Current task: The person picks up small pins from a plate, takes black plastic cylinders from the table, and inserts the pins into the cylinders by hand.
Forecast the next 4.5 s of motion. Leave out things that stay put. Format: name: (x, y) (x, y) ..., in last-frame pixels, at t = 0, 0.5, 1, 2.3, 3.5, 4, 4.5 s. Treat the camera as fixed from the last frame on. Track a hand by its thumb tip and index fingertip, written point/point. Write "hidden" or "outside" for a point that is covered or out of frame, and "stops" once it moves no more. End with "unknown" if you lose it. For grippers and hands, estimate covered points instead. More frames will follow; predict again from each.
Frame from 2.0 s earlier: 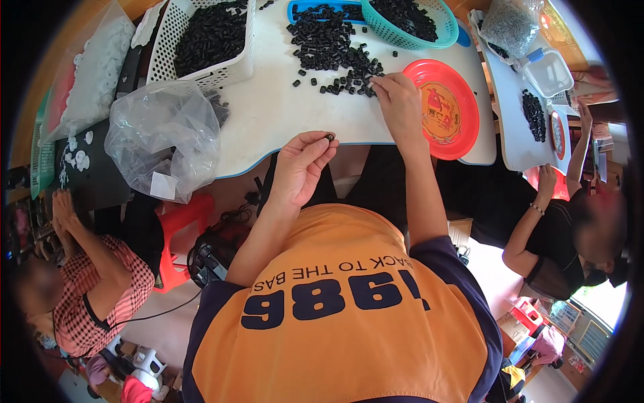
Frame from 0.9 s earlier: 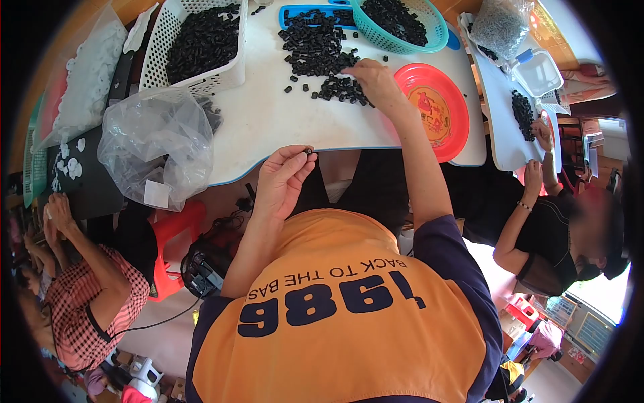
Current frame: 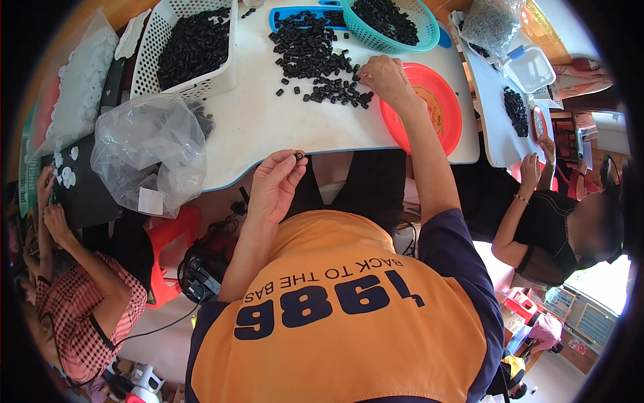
black plastic cylinder: (299, 155) (297, 145) (297, 150) (312, 176) (323, 177) (326, 169) hidden
black plastic cylinder: (356, 77) (330, 99) (304, 147) (313, 172) (324, 174) (328, 166) hidden
left hand: (286, 171)/(287, 164) (283, 163)/(285, 153) (284, 170)/(285, 158) (300, 193)/(306, 176) (310, 184)/(315, 176) (313, 179)/(321, 169) (175, 72)/(193, 63)
right hand: (361, 89)/(361, 87) (332, 115)/(328, 107) (306, 163)/(303, 152) (307, 201)/(301, 182) (313, 202)/(305, 180) (317, 193)/(311, 173) (358, 179)/(358, 149)

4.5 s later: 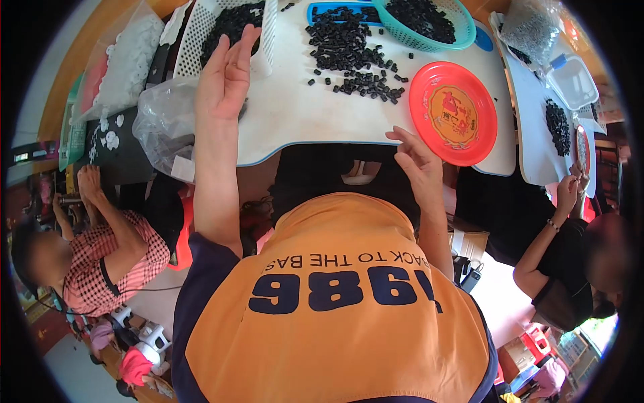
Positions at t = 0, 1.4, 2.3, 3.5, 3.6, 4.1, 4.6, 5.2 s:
black plastic cylinder: hidden (369, 107) hidden (340, 130) (341, 127) (346, 131) (347, 139) (343, 158)
black plastic cylinder: hidden hidden hidden hidden (366, 77) (354, 131) (352, 140) (355, 149)
left hand: (227, 55)/(244, 49) (359, 122)/(359, 112) (379, 151)/(382, 141) (331, 147)/(338, 135) (330, 142)/(338, 130) (335, 148)/(340, 136) (334, 151)/(341, 138) (332, 170)/(335, 161)
right hand: (390, 168)/(392, 139) (485, 135)/(485, 134) (386, 147)/(393, 140) (380, 76)/(381, 72) (370, 89)/(368, 85) (358, 144)/(354, 136) (352, 158)/(355, 144) (337, 178)/(334, 161)

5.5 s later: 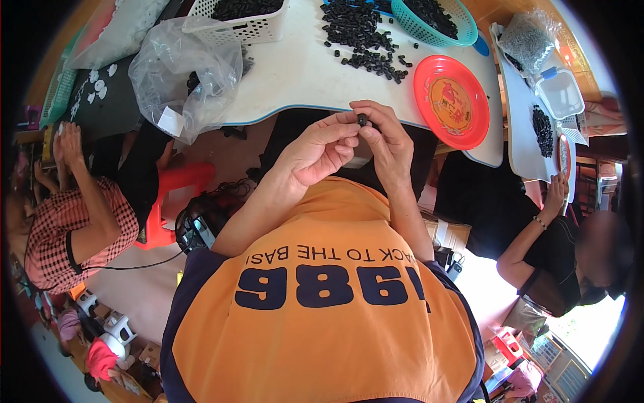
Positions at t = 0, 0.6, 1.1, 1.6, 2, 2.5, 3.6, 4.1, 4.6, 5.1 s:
black plastic cylinder: (362, 122) (373, 115) (375, 113) hidden hidden hidden hidden hidden hidden hidden
black plastic cylinder: (362, 117) (372, 110) (376, 110) hidden hidden hidden hidden hidden hidden hidden
black plastic cylinder: hidden hidden hidden hidden hidden (351, 59) (396, 106) (374, 95) (356, 90) (360, 86)
black plastic cylinder: hidden hidden hidden hidden hidden hidden hidden hidden (394, 44) (367, 86)
left hand: (346, 135)/(354, 128) (358, 125)/(367, 122) (360, 118)/(365, 121) (292, 22)/(305, 15) (340, 59)/(338, 54) (354, 75)/(355, 70) (390, 118)/(390, 91) (365, 112)/(367, 98) (349, 108)/(350, 95) (347, 102)/(350, 89)
right hand: (352, 139)/(351, 123) (358, 130)/(361, 115) (361, 128)/(363, 114) (421, 139)/(418, 116) (449, 146)/(449, 133) (483, 140)/(485, 137) (397, 121)/(401, 109) (407, 61)/(406, 58) (397, 59)/(394, 54) (368, 97)/(364, 89)

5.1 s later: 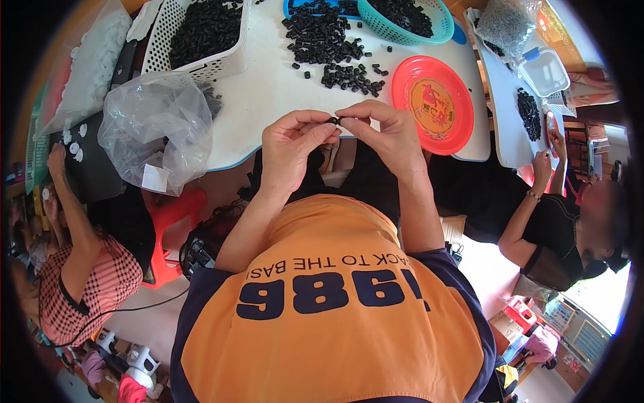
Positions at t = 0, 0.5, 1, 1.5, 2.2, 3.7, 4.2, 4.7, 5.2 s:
black plastic cylinder: (332, 121) (337, 125) (335, 133) (345, 130) (344, 135) hidden hidden hidden hidden
black plastic cylinder: hidden hidden hidden hidden hidden hidden (365, 89) (373, 110) (369, 118)
left hand: (321, 140)/(322, 125) (321, 140)/(325, 126) (323, 143)/(327, 119) (330, 142)/(336, 125) (331, 150)/(339, 136) (384, 75)/(387, 69) (356, 101)/(356, 94) (354, 121)/(359, 113) (352, 131)/(355, 121)
right hand: (341, 133)/(336, 124) (341, 142)/(340, 132) (334, 153)/(329, 128) (339, 150)/(332, 129) (336, 156)/(331, 138) (460, 120)/(457, 113) (420, 79)/(419, 74) (391, 121)/(388, 113) (375, 134)/(376, 127)

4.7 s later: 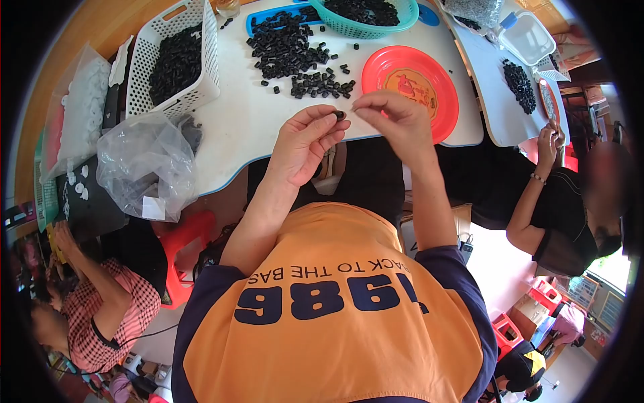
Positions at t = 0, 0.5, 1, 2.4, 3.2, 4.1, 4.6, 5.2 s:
black plastic cylinder: (339, 115) (337, 124) (318, 135) (296, 131) (301, 135) (310, 149) (318, 145) (320, 143)
black plastic cylinder: hidden hidden hidden (324, 105) (306, 134) (310, 145) (317, 140) (318, 138)
left hand: (322, 130)/(327, 120) (322, 140)/(324, 129) (304, 148)/(308, 140) (282, 148)/(289, 136) (289, 151)/(292, 139) (297, 160)/(300, 138) (306, 157)/(311, 148) (306, 154)/(312, 146)
right hand: (357, 123)/(352, 115) (343, 139)/(343, 131) (346, 87)/(341, 85) (327, 115)/(317, 108) (308, 149)/(306, 139) (306, 175)/(297, 149) (310, 168)/(306, 144) (312, 163)/(309, 142)

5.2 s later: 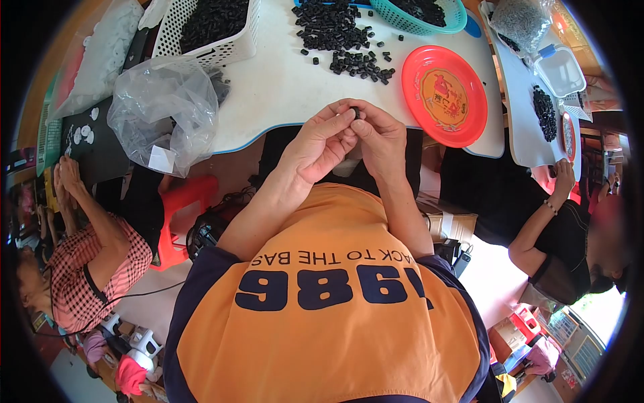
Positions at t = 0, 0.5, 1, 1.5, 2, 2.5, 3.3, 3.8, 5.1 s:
black plastic cylinder: (356, 114) (352, 110) (348, 114) (348, 114) (348, 132) (353, 132) (356, 138) (355, 139) (353, 143)
black plastic cylinder: (355, 109) (357, 111) (351, 114) (352, 114) (349, 127) (352, 126) (355, 131) (355, 134) (352, 137)
left hand: (341, 122)/(347, 116) (336, 121)/(341, 113) (333, 123)/(335, 120) (331, 123)/(334, 119) (336, 138)/(343, 129) (336, 142)/(347, 129) (342, 148)/(346, 137) (343, 145)/(348, 138) (339, 152)/(349, 143)
right hand: (344, 133)/(344, 111) (351, 131)/(355, 115) (351, 132)/(352, 118) (348, 132)/(352, 107) (343, 154)/(340, 132) (345, 153)/(343, 131) (350, 158)/(346, 135) (346, 159)/(344, 138) (347, 162)/(344, 141)

